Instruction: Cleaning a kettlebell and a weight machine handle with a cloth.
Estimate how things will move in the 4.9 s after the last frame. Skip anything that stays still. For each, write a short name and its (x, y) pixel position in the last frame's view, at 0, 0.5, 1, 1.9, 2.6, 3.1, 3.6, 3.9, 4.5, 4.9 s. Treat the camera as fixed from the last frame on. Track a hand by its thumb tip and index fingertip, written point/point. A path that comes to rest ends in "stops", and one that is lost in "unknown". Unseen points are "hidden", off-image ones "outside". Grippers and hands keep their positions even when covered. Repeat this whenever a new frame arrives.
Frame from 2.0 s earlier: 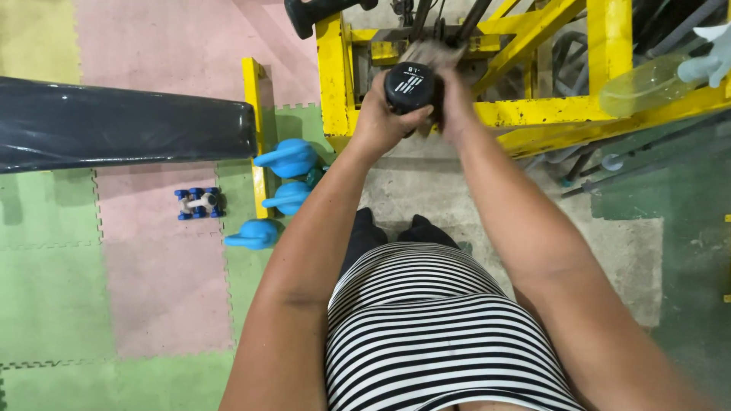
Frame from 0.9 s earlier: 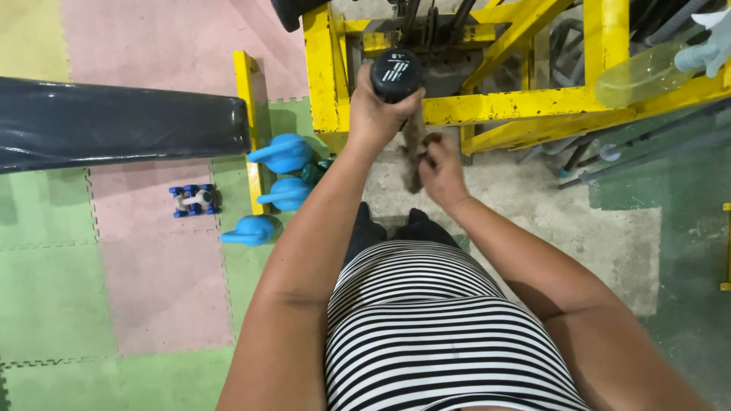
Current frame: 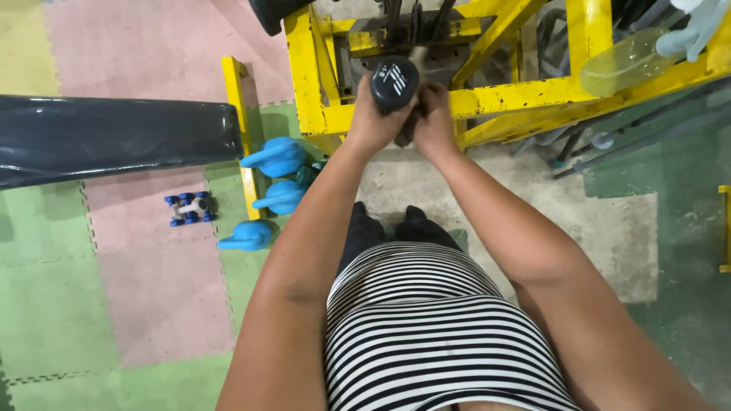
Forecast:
black dumbbell: (394, 87) (393, 78) (389, 81) (388, 114) (395, 82) (386, 92) (389, 85) (386, 90) (381, 98) (387, 86)
beige cleaning cloth: (409, 120) (410, 129) (414, 101) (411, 71) (405, 37) (374, 76) (395, 42) (370, 81) (379, 69) (398, 46)
left hand: (407, 99)/(381, 80) (415, 97)/(398, 83) (417, 93)/(392, 83) (376, 97)/(394, 104) (417, 115)/(383, 58) (386, 89)/(389, 74) (413, 108)/(391, 60) (366, 79)/(385, 68) (409, 103)/(390, 67) (413, 106)/(389, 63)
right hand: (423, 108)/(420, 93) (416, 151)/(414, 130) (412, 112)/(408, 107) (412, 92)/(416, 78) (422, 47)/(415, 49) (380, 100)/(378, 58) (400, 45)/(410, 22) (385, 94)/(378, 52) (388, 71)/(393, 38) (401, 53)/(405, 28)

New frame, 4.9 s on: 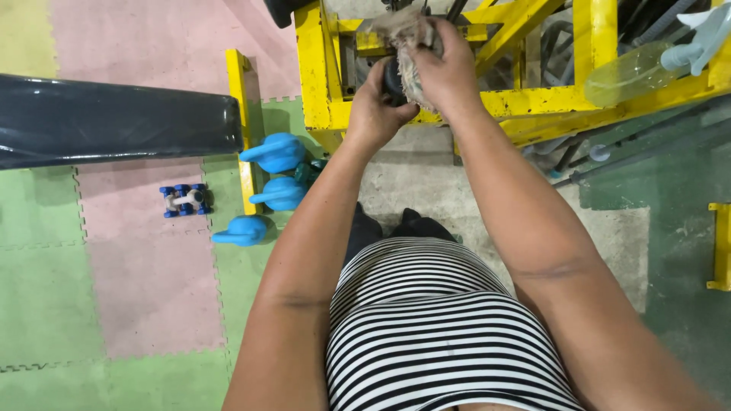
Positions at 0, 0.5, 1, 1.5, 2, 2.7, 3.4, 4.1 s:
beige cleaning cloth: (408, 43) (411, 40) (387, 46) (382, 63) (388, 56) (384, 57) (411, 139) (393, 152)
right hand: (411, 50)/(416, 25) (416, 47)/(424, 20) (406, 57)/(399, 25) (399, 64)/(392, 35) (400, 61)/(401, 36) (399, 60)/(402, 35) (424, 133)/(424, 116) (399, 150)/(397, 135)

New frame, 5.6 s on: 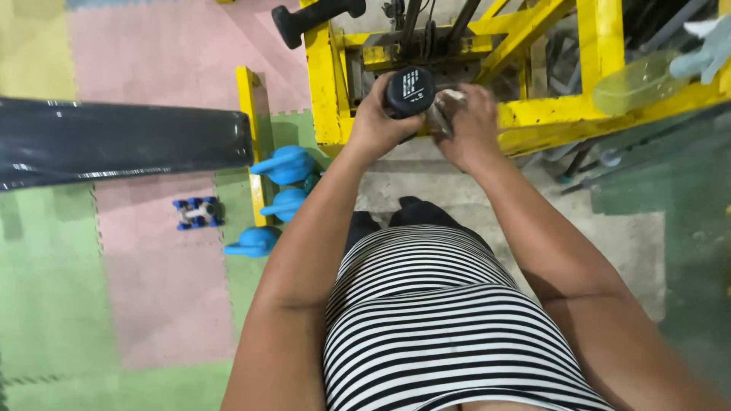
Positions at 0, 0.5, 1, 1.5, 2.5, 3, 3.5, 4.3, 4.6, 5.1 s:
black dumbbell: (409, 94) (376, 108) (342, 208) outside outside outside outside outside outside outside
left hand: (422, 121)/(405, 80) (388, 131)/(343, 105) (336, 190)/(322, 189) (267, 354)/(268, 353) outside outside outside outside outside outside
right hand: (436, 143)/(443, 101) (381, 132)/(372, 112) (350, 186)/(342, 180) (278, 352)/(263, 349) outside outside outside outside outside outside

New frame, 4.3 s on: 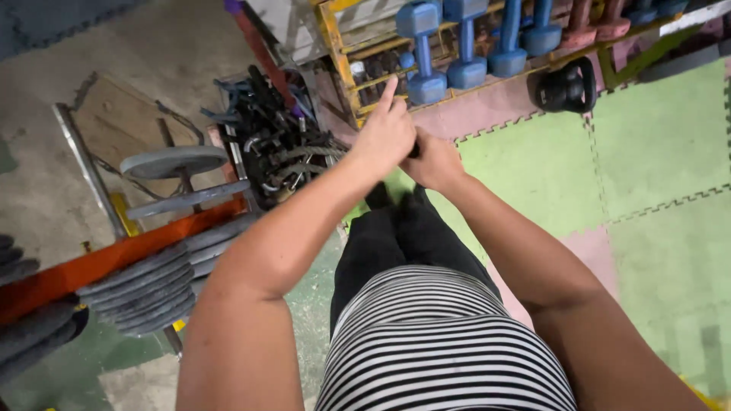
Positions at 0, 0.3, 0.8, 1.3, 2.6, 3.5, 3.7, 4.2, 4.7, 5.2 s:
black dumbbell: (413, 148) (402, 108) (384, 65) (365, 68) (435, 132) hidden hidden hidden hidden hidden
left hand: (404, 135)/(400, 127) (390, 99)/(387, 96) (376, 75)/(376, 70) (363, 80)/(364, 77) (518, 262)/(566, 263) outside outside outside outside outside
right hand: (398, 159)/(408, 138) (392, 125)/(396, 106) (373, 99)/(383, 75) (360, 96)/(369, 80) (518, 273)/(574, 276) outside outside outside outside outside

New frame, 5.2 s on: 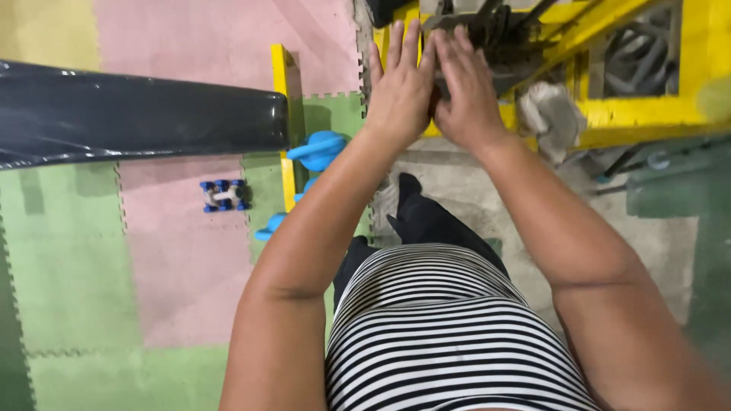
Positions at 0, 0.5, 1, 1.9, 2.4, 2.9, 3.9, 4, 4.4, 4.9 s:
black dumbbell: (386, 9) outside outside (452, 105) (450, 111) (439, 106) (417, 97) (421, 96) (426, 101) (429, 97)
beige cleaning cloth: (553, 119) (553, 119) (553, 119) (553, 119) (547, 109) (418, 93) (443, 109) (432, 113) (446, 104) (455, 100)
left hand: (423, 83)/(428, 32) (397, 7)/outside (397, 1)/outside (421, 110)/(439, 91) (415, 109)/(438, 89) (424, 107)/(429, 83) (416, 113)/(423, 71) (425, 108)/(425, 69) (400, 114)/(424, 67) (405, 124)/(424, 70)
right hand: (437, 88)/(440, 31) outside (436, 8)/outside (461, 122)/(471, 94) (541, 140)/(548, 114) (437, 100)/(429, 89) (462, 113)/(447, 112) (443, 103)/(429, 106) (470, 119)/(453, 108) (462, 127)/(461, 98)

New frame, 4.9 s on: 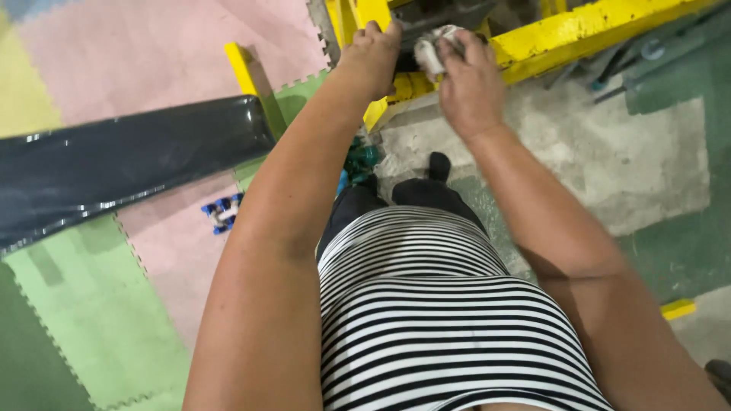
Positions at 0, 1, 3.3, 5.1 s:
black dumbbell: (409, 55) (433, 53) (444, 44) (422, 50)
beige cleaning cloth: (436, 50) (421, 109) (402, 36) (424, 39)
left hand: (391, 90)/(395, 27) (388, 88)/(390, 34) (387, 62)/(385, 29) (412, 63)/(409, 49)
right hand: (451, 76)/(442, 46) (432, 126)/(423, 94) (402, 70)/(408, 33) (430, 62)/(433, 42)

